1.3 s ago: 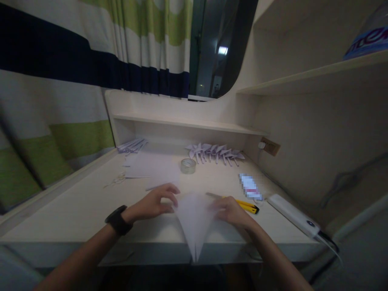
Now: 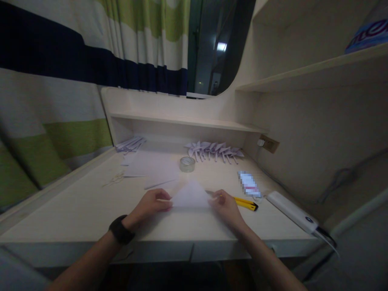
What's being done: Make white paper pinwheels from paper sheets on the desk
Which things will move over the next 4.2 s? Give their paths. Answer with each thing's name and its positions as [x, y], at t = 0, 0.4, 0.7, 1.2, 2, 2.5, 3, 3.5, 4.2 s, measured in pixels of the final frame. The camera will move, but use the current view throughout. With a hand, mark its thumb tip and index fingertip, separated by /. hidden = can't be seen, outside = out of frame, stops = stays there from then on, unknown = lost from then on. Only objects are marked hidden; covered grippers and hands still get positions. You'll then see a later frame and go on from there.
folded white paper sheet: [191, 196] [186, 198] [182, 200] [187, 203] [180, 202] [180, 202] [181, 197] [176, 197] [176, 198]
left hand: [175, 204]/[171, 202] [173, 205]/[171, 202] [173, 205]/[174, 196] [187, 228]/[190, 207] [151, 231]/[156, 208] [193, 188]/[191, 174] [188, 182]/[188, 177] [188, 184]/[188, 176] [188, 183]/[187, 182]
right hand: [210, 200]/[213, 198] [199, 224]/[193, 205] [194, 232]/[191, 207] [196, 233]/[193, 208] [207, 234]/[202, 210] [202, 226]/[201, 208] [204, 225]/[202, 209] stops

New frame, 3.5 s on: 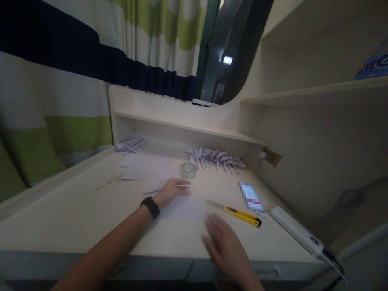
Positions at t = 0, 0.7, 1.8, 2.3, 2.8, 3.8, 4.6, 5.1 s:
folded white paper sheet: [184, 209] [185, 210] [188, 208] [188, 207] [192, 205] [195, 217] [199, 221] [199, 220]
yellow utility knife: [239, 215] [239, 215] [225, 213] [222, 218] [219, 218] [224, 218] [223, 219] [221, 216]
left hand: [191, 193]/[190, 184] [190, 192]/[189, 190] [191, 189]/[190, 186] [190, 189]/[188, 188] [187, 188]/[187, 182] [197, 214]/[199, 202] [197, 214]/[199, 202] unknown
right hand: [206, 239]/[204, 222] [207, 239]/[204, 223] [223, 214]/[217, 211] [219, 219]/[214, 216] [214, 219]/[211, 216] [212, 219]/[208, 215] stops

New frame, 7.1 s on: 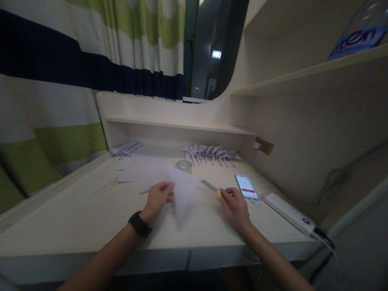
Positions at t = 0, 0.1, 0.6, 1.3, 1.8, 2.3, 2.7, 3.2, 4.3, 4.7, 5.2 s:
folded white paper sheet: [182, 190] [181, 190] [185, 191] [192, 207] [190, 207] [190, 206] [190, 206] [190, 209] [184, 196] [187, 203] [186, 203]
yellow utility knife: [220, 194] [220, 194] [216, 204] [218, 206] [215, 209] [215, 209] [215, 210] [217, 209] [214, 191] [219, 185] [217, 182]
left hand: [177, 183]/[176, 187] [176, 184]/[175, 187] [182, 192]/[177, 197] [192, 212]/[197, 200] [191, 209]/[190, 196] [191, 209]/[188, 195] [190, 208]/[187, 195] [188, 208]/[188, 196] [187, 196]/[182, 183] [191, 201]/[189, 205] [190, 199]/[189, 202]
right hand: [221, 198]/[219, 190] [221, 198]/[219, 190] [214, 207]/[209, 200] [208, 208]/[206, 208] [207, 211]/[205, 211] [205, 211]/[202, 210] [205, 211]/[203, 211] [209, 213]/[206, 213] [214, 194]/[214, 194] [209, 194]/[203, 190] [208, 182]/[201, 182]

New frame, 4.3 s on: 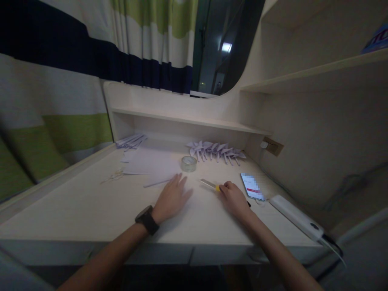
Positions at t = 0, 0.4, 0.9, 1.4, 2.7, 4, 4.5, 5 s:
folded white paper sheet: [189, 192] [192, 200] [192, 199] [174, 194] [179, 198] [188, 188] stops
yellow utility knife: [219, 189] [226, 183] [225, 180] [206, 188] [207, 190] [232, 184] [232, 185] [234, 188]
left hand: [192, 192]/[188, 179] [197, 198]/[194, 201] [196, 196]/[195, 199] [163, 193]/[154, 200] [186, 204]/[185, 203] [184, 197]/[183, 200] unknown
right hand: [219, 192]/[219, 192] [215, 192]/[209, 187] [215, 180]/[208, 179] [198, 189]/[194, 192] [200, 191]/[196, 196] [209, 189]/[213, 187] [210, 194]/[212, 190] [209, 193]/[210, 192]

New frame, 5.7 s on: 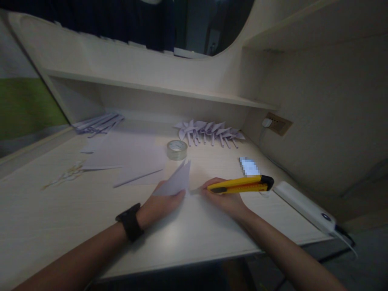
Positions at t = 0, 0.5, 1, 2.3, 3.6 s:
folded white paper sheet: [178, 182] [177, 182] [174, 182] [170, 180] [170, 171]
yellow utility knife: [236, 185] [237, 187] [236, 190] [237, 195] [238, 198]
left hand: [184, 191]/[181, 195] [185, 191]/[182, 193] [185, 188]/[184, 190] [184, 186]/[182, 187] [186, 187]/[182, 197]

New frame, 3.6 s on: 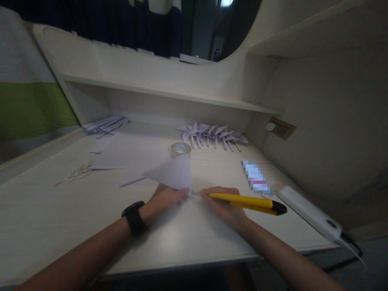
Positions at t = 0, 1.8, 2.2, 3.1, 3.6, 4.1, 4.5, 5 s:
folded white paper sheet: [174, 173] [185, 192] [185, 192] [185, 189] stops
yellow utility knife: [241, 201] [232, 181] [235, 182] [243, 200] [242, 201] [242, 202] [242, 202] [243, 206]
left hand: [189, 189]/[186, 198] [185, 191]/[183, 195] [184, 195]/[183, 195] [183, 199]/[182, 194] [183, 199]/[182, 193] [184, 200]/[183, 193] [185, 203]/[187, 192] [184, 203]/[189, 196]
right hand: [205, 197]/[203, 195] [208, 191]/[210, 188] [207, 192]/[208, 189] [205, 203]/[204, 202] [205, 205]/[203, 205] [204, 205]/[202, 205] [205, 203]/[202, 204] [206, 206]/[202, 204]

